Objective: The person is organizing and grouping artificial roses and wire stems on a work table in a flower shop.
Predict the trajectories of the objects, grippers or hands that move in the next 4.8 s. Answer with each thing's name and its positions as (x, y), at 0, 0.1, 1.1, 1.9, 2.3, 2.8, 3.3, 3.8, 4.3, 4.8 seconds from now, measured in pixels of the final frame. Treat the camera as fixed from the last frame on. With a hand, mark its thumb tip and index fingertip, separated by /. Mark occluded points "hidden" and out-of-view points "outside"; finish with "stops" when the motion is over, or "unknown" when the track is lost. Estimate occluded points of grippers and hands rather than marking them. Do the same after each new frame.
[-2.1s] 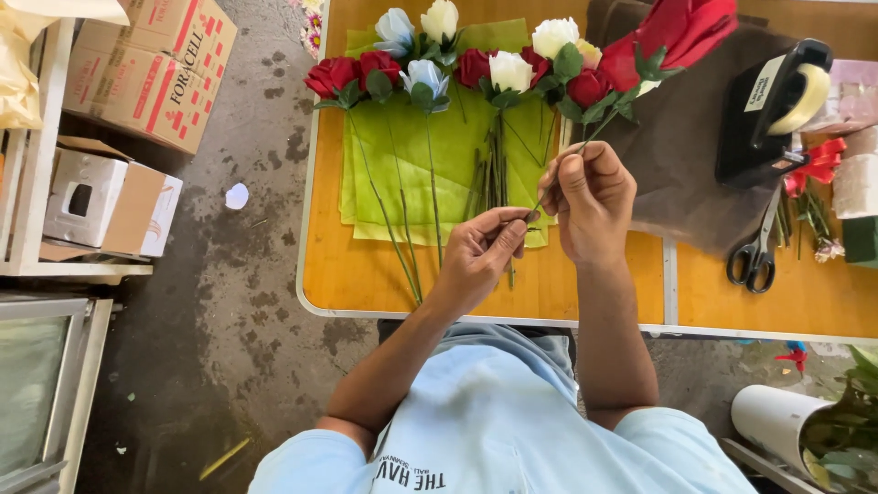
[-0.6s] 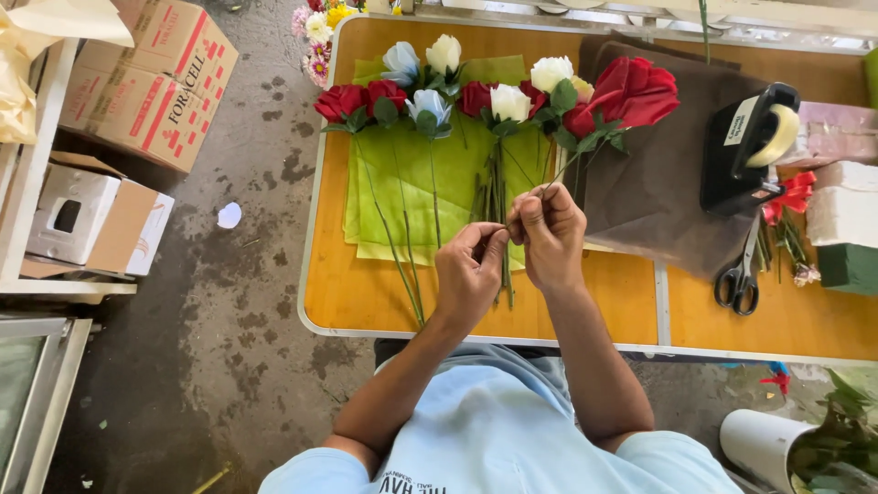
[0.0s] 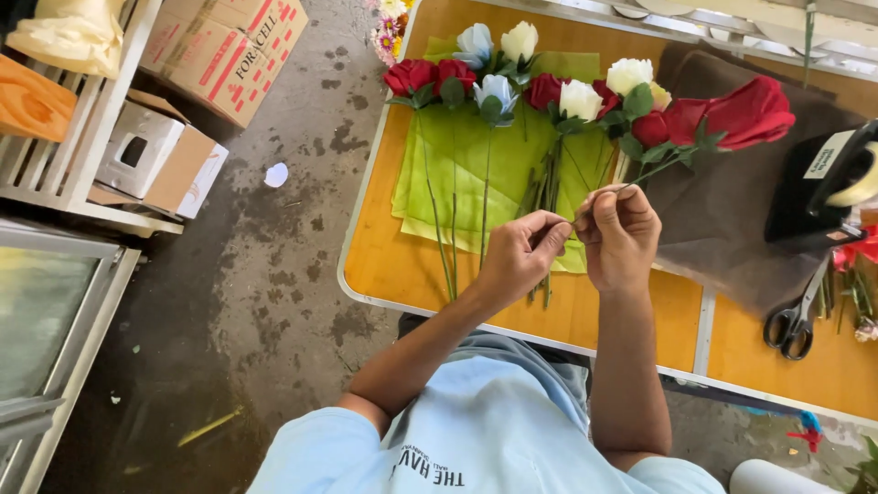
red artificial rose: (716, 129) (707, 115) (733, 135) (724, 121) (716, 127) (713, 130) (686, 120) (533, 65) (428, 61) (437, 70)
left hand: (570, 225)/(576, 233) (574, 225)/(576, 238) (593, 230)/(593, 248) (591, 212)/(590, 225) (572, 220)/(572, 215) (574, 224)/(575, 228) (554, 222)/(557, 228) (487, 207)/(492, 191) (448, 188)/(443, 175) (446, 194)/(440, 180)
right hand: (605, 192)/(605, 199) (604, 194)/(604, 204) (620, 203)/(618, 210) (626, 185)/(615, 181) (612, 183)/(608, 176) (598, 190)/(593, 191) (573, 190)/(570, 195) (545, 212)/(541, 205) (576, 240)/(573, 232) (576, 238)/(573, 230)

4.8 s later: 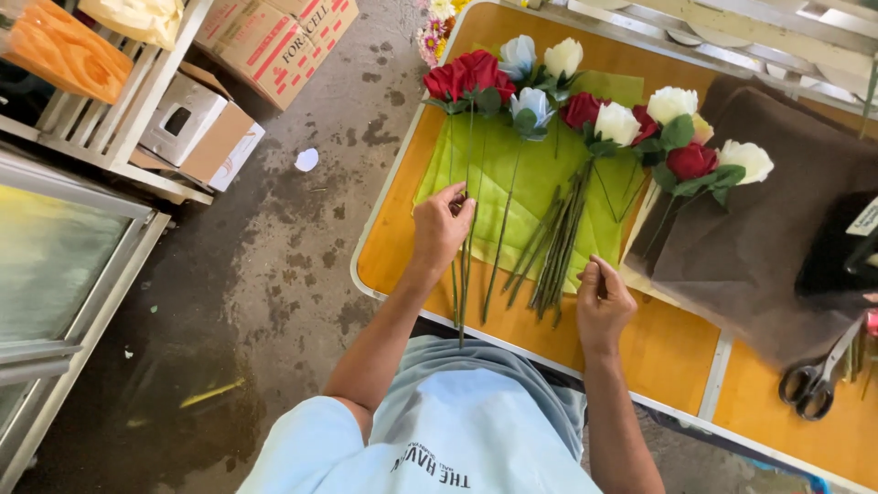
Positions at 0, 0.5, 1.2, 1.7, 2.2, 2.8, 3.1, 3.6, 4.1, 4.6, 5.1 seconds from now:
red artificial rose: (690, 163) (690, 163) (690, 163) (690, 163) (690, 163) (690, 163) (690, 163) (718, 178) (779, 247) (818, 230) (792, 234)
green stem stick: hidden hidden hidden (649, 248) (660, 258) (557, 243) (515, 264) (507, 288) (530, 284) (541, 296) (534, 312)
left hand: (469, 201)/(465, 186) (497, 240)/(475, 194) (491, 242)/(484, 203) (491, 227)/(473, 199) (483, 223)/(469, 197) (564, 240)/(569, 227) (520, 249)/(524, 239) (517, 271)/(525, 257) (554, 248)/(569, 237) (564, 269)/(583, 255) (562, 282)/(583, 251)
right hand: (593, 263)/(591, 255) (563, 260)/(570, 251) (571, 270)/(571, 255) (614, 279)/(622, 282) (618, 279)/(618, 288) (552, 290)/(553, 289) (658, 237)/(661, 232) (671, 220)/(671, 223) (682, 273)/(684, 264) (683, 254)/(687, 240) (660, 263)/(658, 254)

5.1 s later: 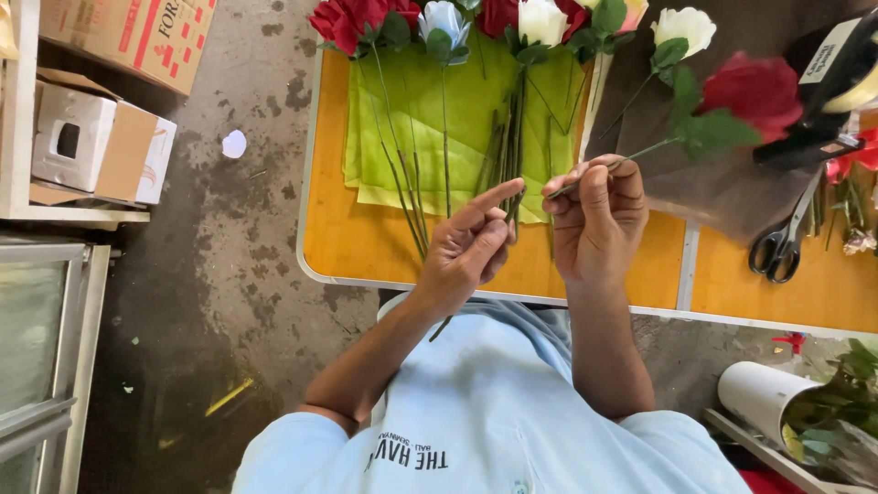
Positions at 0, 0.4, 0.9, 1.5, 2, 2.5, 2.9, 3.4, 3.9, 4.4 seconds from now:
red artificial rose: (734, 107) (725, 91) (733, 84) (721, 67) (728, 75) (711, 65) (685, 50) (677, 53) (687, 61) (706, 54)
green stem stick: (479, 265) (483, 257) (481, 272) (484, 281) (482, 283) (480, 284) (479, 287) (481, 281) (476, 284) (470, 274)
left hand: (501, 225)/(516, 185) (505, 228)/(516, 198) (512, 231)/(518, 195) (516, 237)/(522, 201) (519, 238)/(524, 202) (518, 240)/(524, 206) (520, 239)/(526, 209) (523, 231)/(534, 211) (526, 230)/(538, 213) (516, 214)/(528, 199)
right hand: (602, 174)/(599, 164) (592, 175)/(593, 170) (583, 169)/(575, 151) (571, 172)/(574, 160) (564, 172)/(571, 162) (555, 176)/(560, 166) (562, 176)/(558, 168) (557, 179)/(561, 184) (555, 184)/(560, 189) (581, 160)/(580, 165)

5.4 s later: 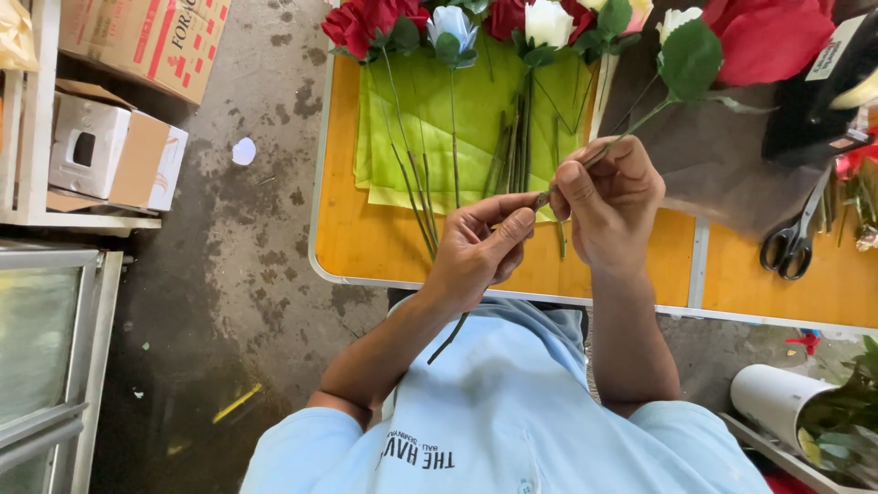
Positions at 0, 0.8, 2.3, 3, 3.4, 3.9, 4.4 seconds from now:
red artificial rose: (741, 48) (743, 83) (725, 73) (763, 123) (746, 175) (758, 177) (742, 172)
green stem stick: (487, 279) (485, 280) (484, 262) (486, 222) (403, 231) (410, 245) (412, 244)
left hand: (526, 214)/(542, 195) (535, 224)/(547, 206) (537, 208)/(541, 197) (526, 224)/(541, 216) (519, 217)/(525, 200) (532, 228)/(541, 217) (531, 224)/(541, 214)
right hand: (565, 162)/(579, 162) (553, 177)/(572, 180) (544, 170)/(559, 174) (568, 176)/(552, 197) (570, 194)/(563, 203) (590, 209)/(572, 214) (587, 210)/(564, 215)

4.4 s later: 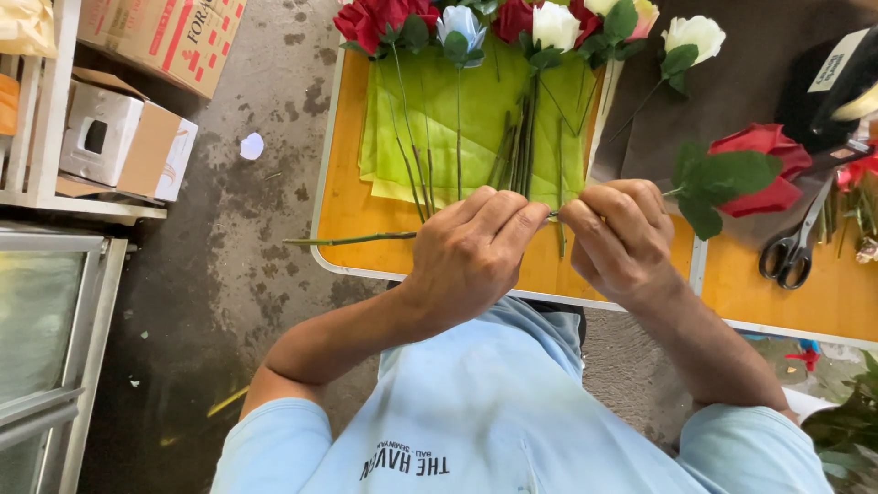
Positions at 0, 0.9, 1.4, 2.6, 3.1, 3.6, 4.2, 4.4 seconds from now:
red artificial rose: (738, 174) (668, 180) (626, 58) (303, 53) (341, 40) (334, 49) stops
green stem stick: (414, 235) (406, 251) (440, 226) (385, 212) (410, 203) (414, 202) (408, 191) (408, 191)
left hand: (531, 220)/(541, 210) (515, 223)/(522, 213) (498, 197)/(505, 178) (370, 162)/(359, 149) (405, 158)/(393, 141) (395, 167)/(382, 152) (381, 180)/(378, 166) (409, 181)/(411, 168)
right hand: (587, 209)/(564, 214) (554, 211)/(532, 215) (533, 174)/(522, 174) (531, 203)/(523, 196) (450, 208)/(452, 198) (544, 184)/(544, 174) (538, 200)/(541, 189) (552, 213)/(557, 207)

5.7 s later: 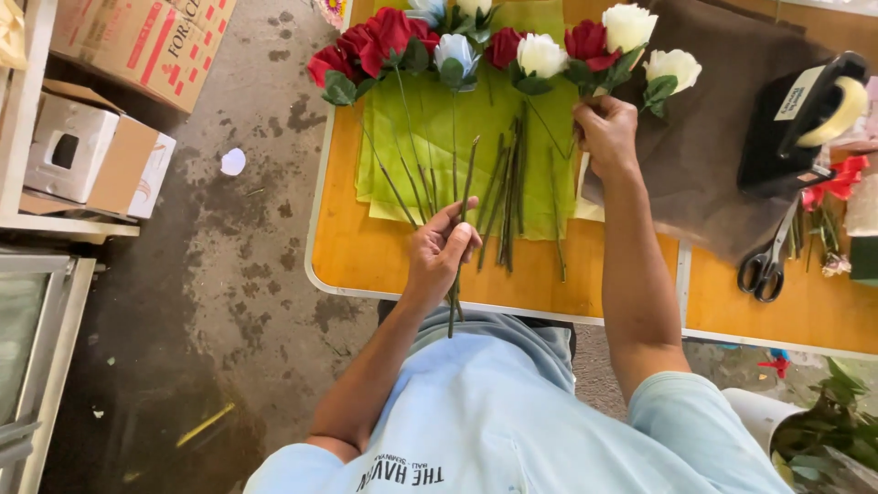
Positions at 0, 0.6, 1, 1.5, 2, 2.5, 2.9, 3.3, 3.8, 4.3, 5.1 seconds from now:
red artificial rose: (590, 47) (690, 75) (756, 133) (754, 129) (760, 134) (747, 119) (726, 104) (721, 98) (689, 83) (626, 58) (609, 74)
green stem stick: (461, 233) (482, 260) (507, 240) (512, 253) (509, 261) (508, 263) (515, 262) (516, 262) (510, 257) (499, 253) (488, 251)
white artificial rose: (628, 27) (652, 44) (667, 44) stops
left hand: (468, 226)/(475, 200) (504, 222)/(515, 205) (523, 244)/(523, 222) (522, 254)/(529, 235) (523, 259)/(529, 238) (523, 261)/(530, 241) (523, 260)/(532, 244) (524, 260)/(534, 247) (523, 247)/(532, 235) (515, 228)/(521, 215) (510, 224)/(513, 214)
right hand: (577, 105)/(574, 113) (614, 128)/(614, 126) (622, 169)/(622, 166) (622, 169)/(620, 164) (626, 171)/(624, 169) (619, 172)/(617, 168) (611, 174)/(600, 171) (612, 170)/(599, 176) (591, 161)/(578, 171) (567, 139)/(564, 152) (556, 147)/(554, 154)

